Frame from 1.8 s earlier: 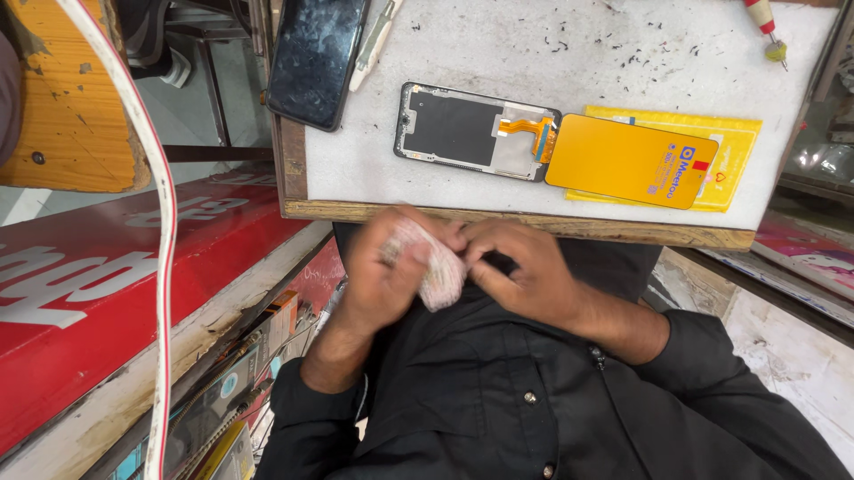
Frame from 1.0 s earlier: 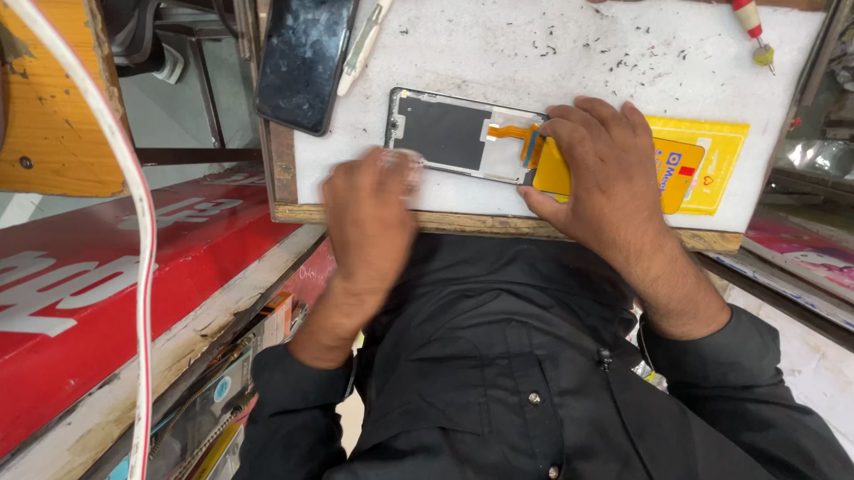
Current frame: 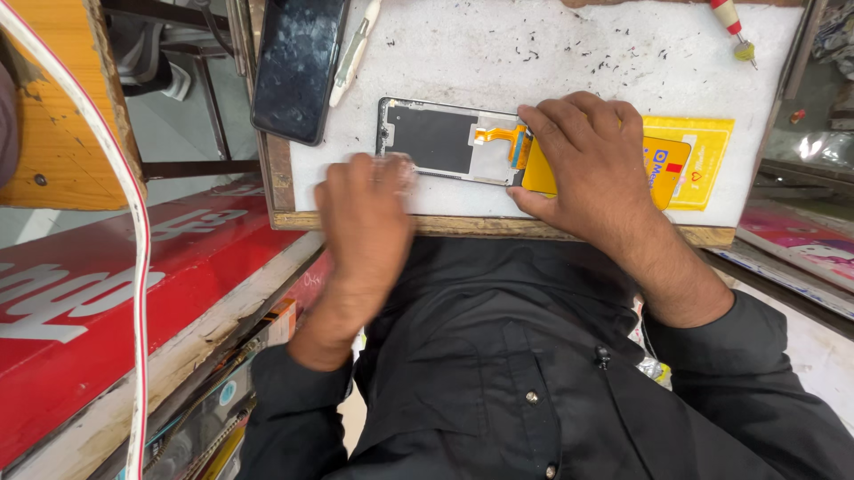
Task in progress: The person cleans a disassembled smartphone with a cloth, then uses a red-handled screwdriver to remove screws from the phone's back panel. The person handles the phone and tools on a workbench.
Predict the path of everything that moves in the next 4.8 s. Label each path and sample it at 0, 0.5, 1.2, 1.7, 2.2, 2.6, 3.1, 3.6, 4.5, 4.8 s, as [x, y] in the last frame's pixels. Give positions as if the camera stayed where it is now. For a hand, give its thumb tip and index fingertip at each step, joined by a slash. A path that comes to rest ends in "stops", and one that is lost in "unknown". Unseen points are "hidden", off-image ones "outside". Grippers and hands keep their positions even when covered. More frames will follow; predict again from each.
floral cloth rag: [398, 171] [410, 173] [497, 193] [396, 178] [454, 114] [430, 129] [688, 56] [681, 3] stops
disassembled smartphone body: [454, 141] [453, 141] [447, 143] [449, 147] [457, 160] [452, 144] stops
yellow-backed replacement screen: [646, 168] [649, 169] [641, 169] [648, 174] [636, 188] [638, 192] [638, 192] [638, 192] [602, 155] [613, 168]
left hand: [390, 199]/[396, 166] [413, 187]/[417, 161] [485, 205]/[495, 175] [399, 201]/[406, 170] [444, 131]/[460, 112] [394, 148]/[420, 109] [437, 160]/[435, 136] [442, 32]/[435, 3] [523, 188]/[531, 153] [593, 193]/[627, 165]
right hand: [520, 195]/[524, 111] [520, 194]/[526, 110] [515, 190]/[519, 111] [516, 197]/[520, 115] [515, 193]/[514, 113] [512, 203]/[518, 112] [701, 64]/[713, 37] [633, 149]/[654, 92] [603, 207]/[617, 143] [612, 209]/[619, 134]

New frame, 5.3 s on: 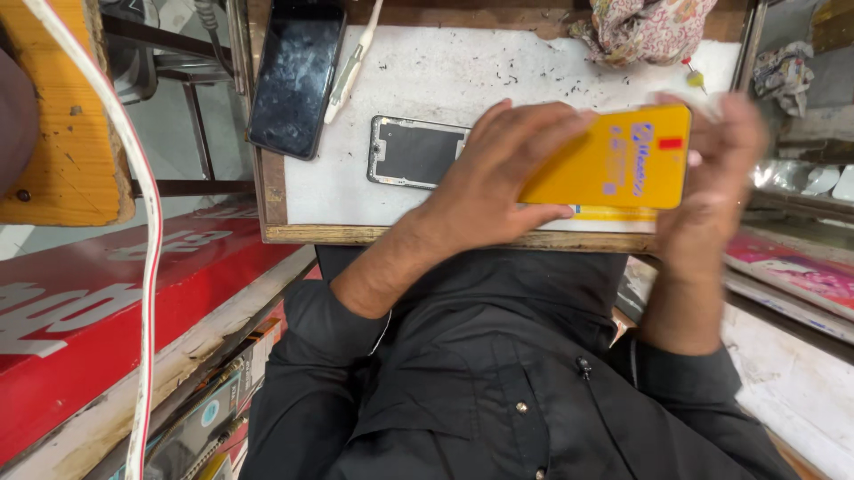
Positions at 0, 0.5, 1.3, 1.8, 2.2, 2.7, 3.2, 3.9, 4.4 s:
disassembled smartphone body: [438, 155] [438, 155] [427, 160] [422, 165] [462, 150] [476, 166] [492, 140] [501, 168] [490, 165]
yellow-backed replacement screen: [607, 160] [463, 151] [417, 166] [392, 190] hidden hidden hidden hidden hidden
yellow screen packet: [611, 215] [611, 215] [611, 215] [611, 215] [611, 215] [611, 215] [535, 191] [495, 206] [495, 206]
left hand: [564, 219]/[580, 116] [492, 211]/[433, 90] [395, 199]/[404, 124] [399, 170]/[351, 82] [471, 161]/[411, 79] [463, 197]/[464, 156] [462, 141]/[474, 89] [490, 218]/[527, 136] [419, 201]/[419, 171]
right hand: [700, 202]/[729, 92] [482, 212]/[522, 98] [473, 205]/[443, 134] [488, 215]/[463, 151] [506, 197]/[477, 152] [551, 182]/[476, 194] [545, 202]/[599, 130] [678, 95]/[698, 58] [849, 169]/[812, 162]

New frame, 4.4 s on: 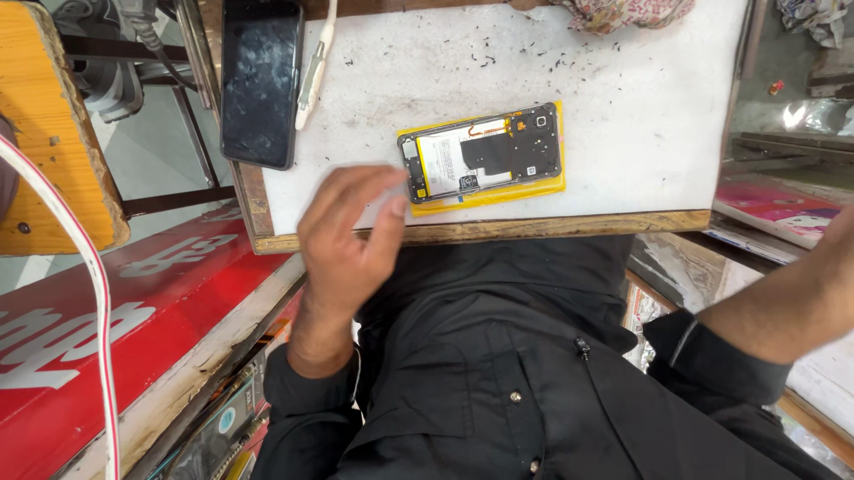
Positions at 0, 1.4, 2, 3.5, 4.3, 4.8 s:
disassembled smartphone body: [480, 155] [480, 155] [480, 155] [480, 155] [484, 156] [461, 142]
yellow screen packet: [491, 195] [491, 195] [491, 195] [491, 195] [496, 197] [471, 185]
red-handled screwdriver: hidden [333, 48] [327, 116] [481, 173] [402, 131] [349, 102]
left hand: [407, 198]/[402, 168] [356, 56]/[306, 28] [358, 116]/[280, 87] [503, 184]/[464, 133] [452, 227]/[417, 125] [398, 156]/[378, 80]
right hand: outside/[841, 120] [583, 161]/[578, 158] [584, 163]/[579, 160] [539, 206]/[552, 169] [586, 168]/[589, 156] [555, 160]/[567, 158]

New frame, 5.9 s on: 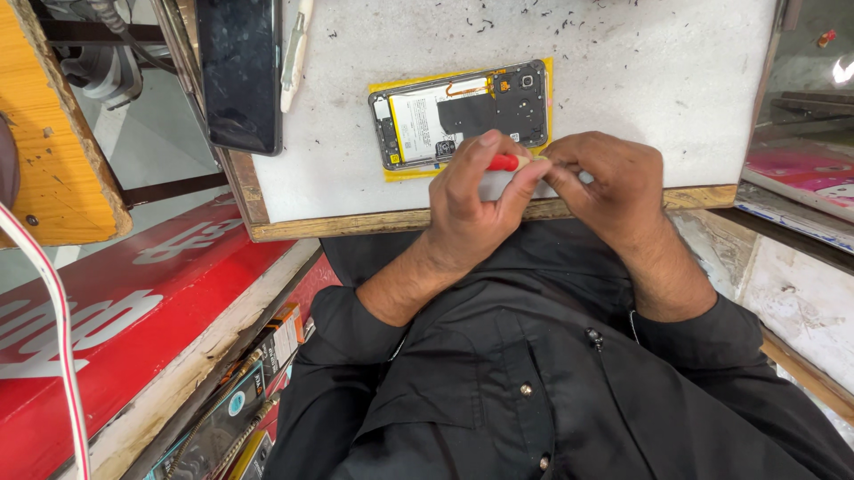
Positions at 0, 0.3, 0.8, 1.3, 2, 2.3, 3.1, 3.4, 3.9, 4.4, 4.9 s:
disassembled smartphone body: [459, 116] [459, 116] [459, 116] [509, 115] [523, 121] [516, 120] [442, 131] stops
red-handled screwdriver: [502, 161] [458, 82] [470, 60] hidden hidden hidden hidden hidden hidden [479, 55] [385, 135]
left hand: [543, 168]/[491, 137] [490, 80]/[434, 33] [497, 70]/[458, 20] [506, 88]/[520, 43] [525, 81]/[527, 43] [512, 74]/[511, 26] [516, 57]/outside [507, 70]/[540, 3] [495, 63]/[527, 4] [501, 56]/outside [406, 135]/[349, 79]
right hand: [541, 166]/[554, 159] [592, 120]/[593, 113] [595, 122]/[591, 112] [531, 147]/[551, 81] [533, 145]/[546, 81] [532, 145]/[544, 82] [576, 108]/[572, 79] [595, 91]/[588, 52] [598, 79]/[586, 55] [572, 92]/[569, 71] [596, 83]/[596, 61]

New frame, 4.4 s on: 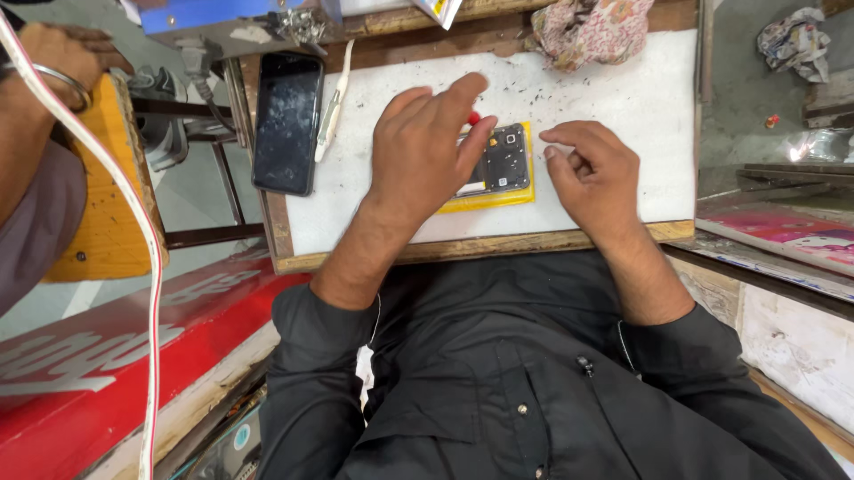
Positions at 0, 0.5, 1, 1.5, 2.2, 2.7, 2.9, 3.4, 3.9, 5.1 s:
red-handled screwdriver: [474, 119] [402, 177] [395, 214] [389, 227] [384, 227] [357, 242] [360, 263] [467, 295] [483, 281] [478, 143]
left hand: [491, 120]/[480, 79] [418, 179]/[377, 135] [412, 212]/[369, 181] [401, 226]/[365, 196] [397, 224]/[359, 194] [380, 243]/[368, 207] [396, 254]/[397, 235] [508, 312]/[524, 289] [516, 293]/[528, 273] [498, 149]/[479, 112]
right hand: [550, 149]/[546, 133] [565, 139]/[562, 123] [507, 136]/[507, 125] [489, 145]/[497, 141] [506, 138]/[516, 127] [674, 107]/[671, 102] [621, 191]/[619, 186] [586, 182]/[584, 176] [579, 163]/[576, 156] [572, 179]/[563, 165]

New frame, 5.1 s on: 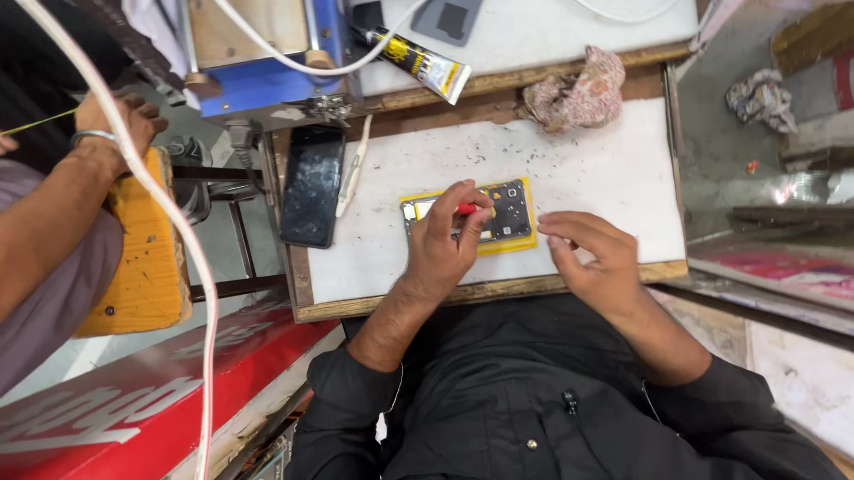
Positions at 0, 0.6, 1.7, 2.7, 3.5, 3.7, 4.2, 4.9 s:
red-handled screwdriver: [468, 208] [483, 205] [494, 197] [497, 216] [477, 231] hidden hidden hidden
left hand: [487, 213]/[468, 182] [496, 204]/[488, 176] [499, 210]/[493, 191] [497, 218]/[490, 192] [489, 232]/[479, 208] [497, 247]/[510, 224] [503, 244]/[518, 215] [504, 243]/[505, 230]
right hand: [556, 236]/[547, 225] [531, 245]/[521, 232] [523, 237]/[517, 225] [508, 233]/[508, 213] [577, 207]/[576, 196] [561, 228]/[556, 216] [527, 254]/[523, 226] [515, 255]/[513, 234]

